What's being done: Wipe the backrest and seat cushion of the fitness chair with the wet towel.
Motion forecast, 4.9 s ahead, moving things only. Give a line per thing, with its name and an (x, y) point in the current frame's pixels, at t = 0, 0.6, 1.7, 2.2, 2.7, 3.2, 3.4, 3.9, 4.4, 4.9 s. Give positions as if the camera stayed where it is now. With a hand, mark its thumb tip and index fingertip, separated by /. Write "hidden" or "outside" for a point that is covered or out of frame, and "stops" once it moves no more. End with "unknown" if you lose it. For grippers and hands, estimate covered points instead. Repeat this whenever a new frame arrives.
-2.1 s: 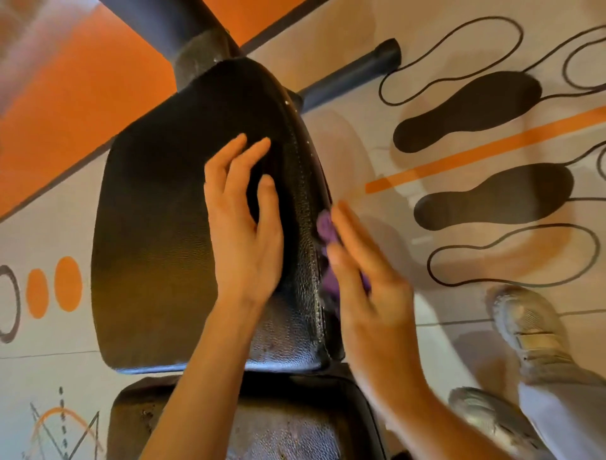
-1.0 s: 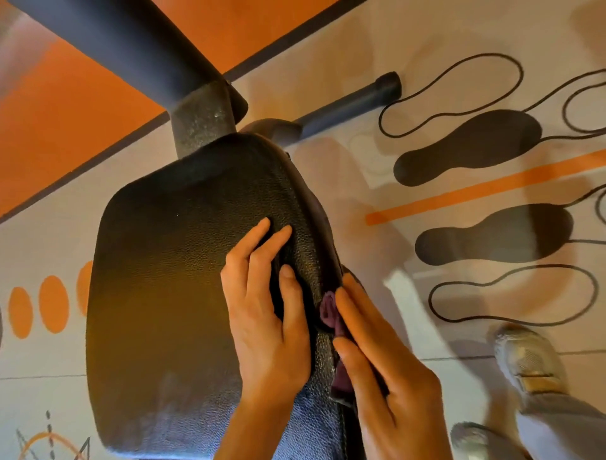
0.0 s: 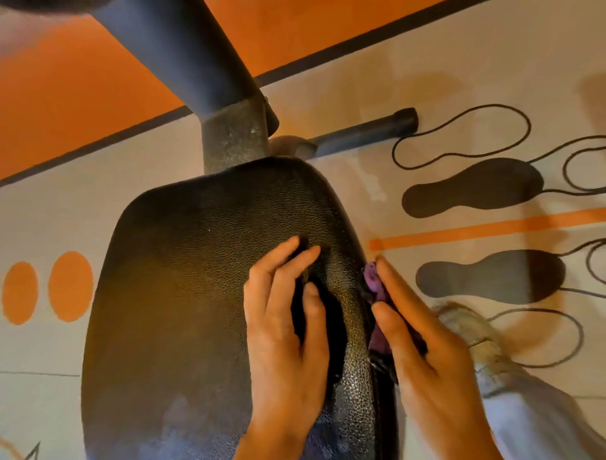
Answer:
small purple towel: (379, 308) (330, 183) (191, 180) (121, 228) (94, 223) (108, 232) (99, 240) (90, 235) (96, 291) (76, 288)
left hand: (311, 284)/(315, 245) (267, 235)/(266, 208) (186, 270)/(191, 238) (107, 331)/(106, 301) (81, 347)/(86, 323) (99, 341)/(100, 332) stops
right hand: (374, 307)/(371, 260) (322, 172)/(315, 155) (163, 165)/(161, 170) (100, 223)/(99, 220) (76, 222)/(77, 222) (98, 237)/(114, 246) (87, 241)/(97, 250) (84, 229)/(78, 234) (87, 293)/(103, 301) (75, 295)/(81, 308)

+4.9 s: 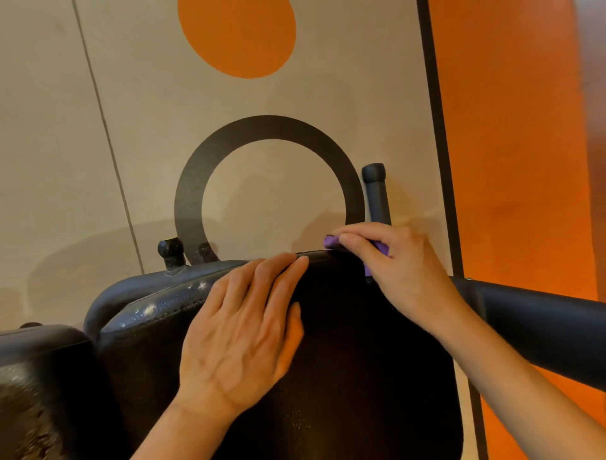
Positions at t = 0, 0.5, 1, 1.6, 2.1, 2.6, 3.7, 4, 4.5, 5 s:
small purple towel: (358, 250) (367, 259) (278, 272) (295, 278) (214, 285) (118, 316) (96, 363) (115, 454) outside outside
left hand: (296, 301)/(291, 253) (174, 318)/(144, 266) (177, 314)/(150, 268) (178, 313)/(146, 266) (42, 376)/(7, 304) (41, 376)/(25, 320) outside outside outside outside
right hand: (341, 232)/(323, 240) (358, 234)/(339, 230) (258, 260)/(248, 244) (290, 278)/(277, 241) (207, 287)/(194, 267) (112, 306)/(117, 307) (113, 393)/(95, 371) outside/(126, 445) outside outside

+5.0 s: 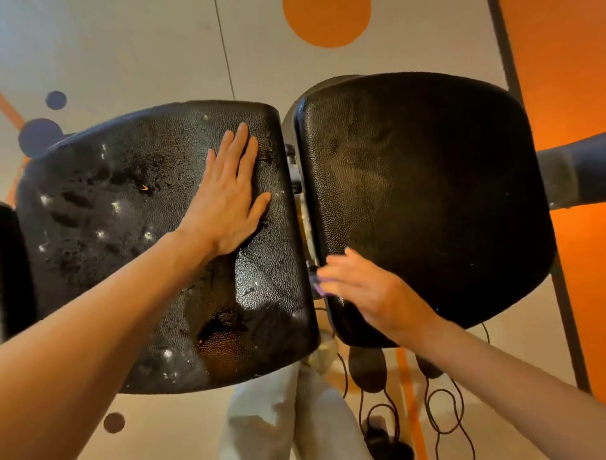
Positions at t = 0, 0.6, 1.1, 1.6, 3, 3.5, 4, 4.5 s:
small purple towel: (320, 282) (309, 220) (349, 319) (474, 269) (370, 249) (302, 287) (303, 282) (283, 165)
left hand: (269, 190)/(252, 134) (269, 190)/(252, 134) (265, 196)/(251, 134) (289, 287)/(277, 227) (282, 272)/(271, 218) (218, 204)/(199, 146) (213, 193)/(192, 133) (213, 192)/(193, 134)
right hand: (339, 279)/(322, 281) (320, 231)/(305, 223) (367, 333)/(355, 308) (482, 279)/(479, 257) (372, 253)/(375, 227) (302, 302)/(308, 273) (299, 288)/(307, 261) (282, 183)/(290, 150)

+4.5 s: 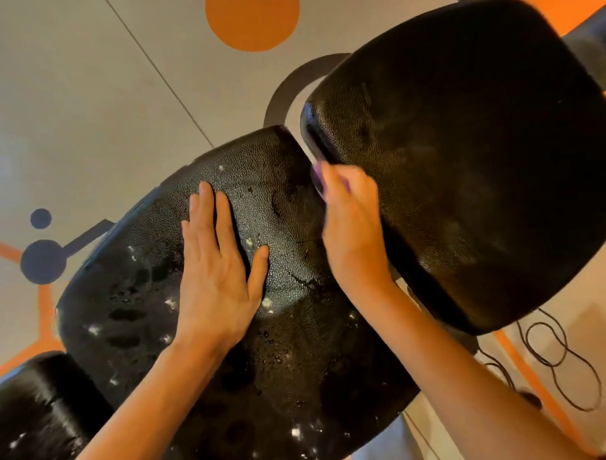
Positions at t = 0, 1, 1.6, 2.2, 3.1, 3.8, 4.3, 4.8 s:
small purple towel: (322, 180) (383, 348) (338, 412) (370, 293) (292, 333) (274, 324) (316, 240) (280, 184)
left hand: (265, 242)/(217, 192) (259, 313)/(224, 256) (259, 309)/(224, 254) (259, 310)/(223, 255) (194, 298)/(169, 240) (194, 298)/(169, 241) (195, 296)/(173, 240) (199, 299)/(177, 241)
right hand: (330, 199)/(322, 161) (392, 360)/(395, 323) (348, 445)/(338, 399) (370, 316)/(387, 277) (280, 350)/(297, 312) (259, 327)/(289, 281) (306, 237)/(320, 195) (278, 187)/(282, 149)

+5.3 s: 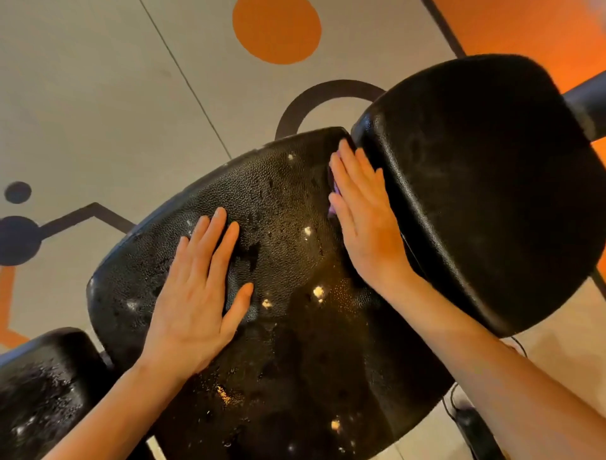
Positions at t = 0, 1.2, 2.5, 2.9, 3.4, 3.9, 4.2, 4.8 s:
small purple towel: (336, 192) (322, 163) (355, 299) (329, 272) (316, 317) (305, 234) (301, 266) (289, 278)
left hand: (253, 281)/(236, 220) (227, 276)/(191, 225) (226, 276)/(188, 224) (226, 278)/(188, 225) (225, 278)/(185, 226) (225, 278)/(184, 225) (225, 279)/(186, 226) (203, 316)/(161, 265)
right hand: (338, 194)/(338, 157) (322, 163)/(334, 124) (356, 310)/(352, 271) (333, 284)/(326, 245) (323, 325)/(306, 286) (310, 243)/(308, 197) (297, 273)/(297, 226) (290, 283)/(283, 242)

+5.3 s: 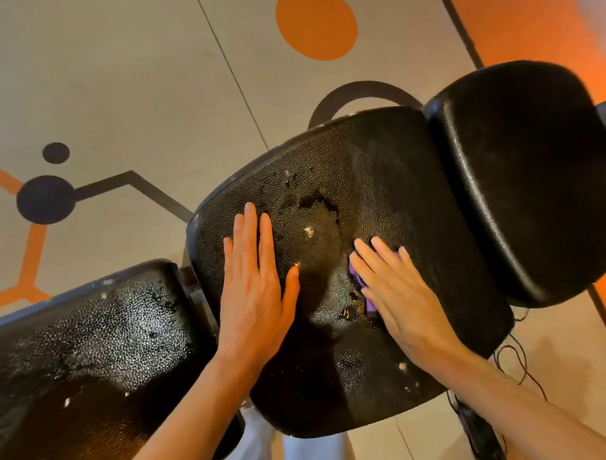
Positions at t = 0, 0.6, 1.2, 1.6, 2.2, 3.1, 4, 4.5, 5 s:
small purple towel: (363, 283) (355, 190) (353, 298) (363, 306) (443, 274) (361, 350) (402, 353) (403, 347) (301, 339)
left hand: (295, 262)/(261, 214) (296, 261)/(262, 212) (303, 272)/(271, 221) (332, 306)/(306, 253) (332, 332)/(315, 281) (330, 333)/(314, 279) (334, 335)/(317, 280) (267, 324)/(261, 273) (266, 326)/(259, 271)
right hand: (366, 289)/(352, 254) (357, 201)/(360, 162) (360, 306)/(357, 267) (369, 321)/(367, 278) (441, 282)/(456, 253) (362, 366)/(383, 328) (406, 371)/(417, 336) (391, 359)/(422, 331) (299, 358)/(317, 320)

